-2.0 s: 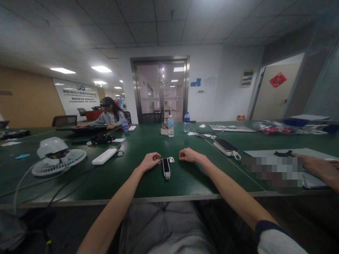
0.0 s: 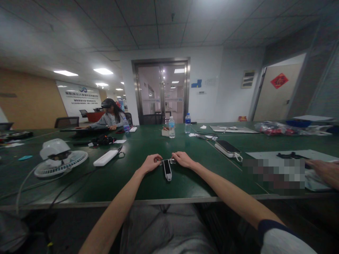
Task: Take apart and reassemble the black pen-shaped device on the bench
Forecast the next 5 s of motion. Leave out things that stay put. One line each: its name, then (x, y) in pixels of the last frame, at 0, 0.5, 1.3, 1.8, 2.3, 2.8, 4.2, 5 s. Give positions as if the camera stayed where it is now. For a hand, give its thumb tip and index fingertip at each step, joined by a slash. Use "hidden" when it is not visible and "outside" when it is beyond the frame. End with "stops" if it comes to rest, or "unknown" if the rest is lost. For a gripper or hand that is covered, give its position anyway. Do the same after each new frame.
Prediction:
right hand: (172, 153)/(172, 159) (172, 153)/(173, 160) (183, 151)/(182, 151) (171, 156)/(171, 156) (165, 160)/(165, 158) (170, 159)/(171, 159) stops

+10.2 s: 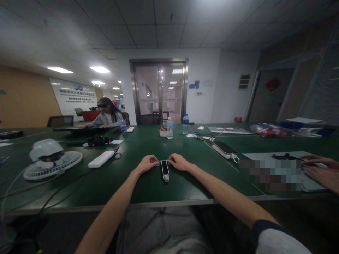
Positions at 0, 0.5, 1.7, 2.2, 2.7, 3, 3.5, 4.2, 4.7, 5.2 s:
black and silver oblong device: (165, 170) (165, 170) (192, 144) hidden hidden hidden hidden hidden (194, 145) (194, 145)
right hand: (169, 161)/(170, 161) (170, 162)/(170, 161) (192, 144)/(190, 144) (193, 143)/(193, 143) unknown

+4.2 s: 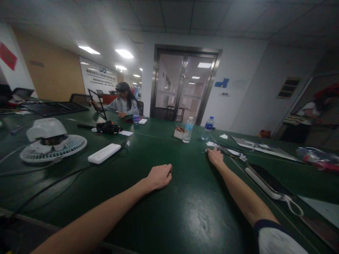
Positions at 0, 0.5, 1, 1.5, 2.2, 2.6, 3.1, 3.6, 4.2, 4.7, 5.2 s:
black and silver oblong device: hidden (216, 157) (215, 157) (216, 157) (216, 157) (216, 157) (214, 156) (212, 155) (211, 149) stops
right hand: (210, 152)/(209, 151) (210, 150)/(220, 151) (212, 150)/(223, 151) stops

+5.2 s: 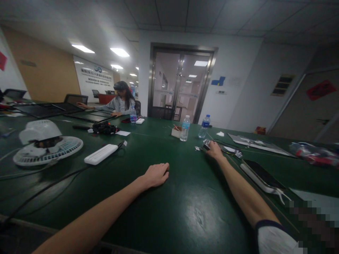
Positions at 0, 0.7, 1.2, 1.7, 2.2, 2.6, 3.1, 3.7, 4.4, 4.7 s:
black and silver oblong device: (207, 148) (209, 148) (210, 149) (213, 151) (214, 151) (213, 152) (214, 154) (214, 149) (215, 149) (204, 158)
right hand: (207, 151)/(209, 146) (210, 152)/(211, 147) (211, 152)/(212, 147) (210, 148)/(210, 150) (211, 147)/(211, 150) (212, 150)/(210, 152) (211, 149)/(209, 152) (213, 146)/(212, 150) (213, 146)/(213, 151) (200, 155)/(202, 155)

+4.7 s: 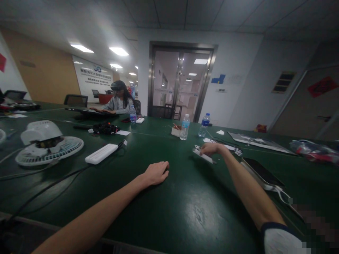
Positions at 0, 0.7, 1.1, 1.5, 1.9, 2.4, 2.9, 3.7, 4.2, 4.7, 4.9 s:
black and silver oblong device: (203, 156) (170, 193) (170, 193) (169, 191) (175, 190) (179, 188) stops
small metal bracket plate: (197, 147) (197, 147) hidden hidden hidden (196, 171) stops
left hand: (170, 172)/(169, 169) (176, 171)/(174, 175) (176, 171)/(174, 175) (176, 171)/(174, 174) (179, 172)/(174, 175) (183, 171)/(181, 173) (178, 171)/(178, 171) stops

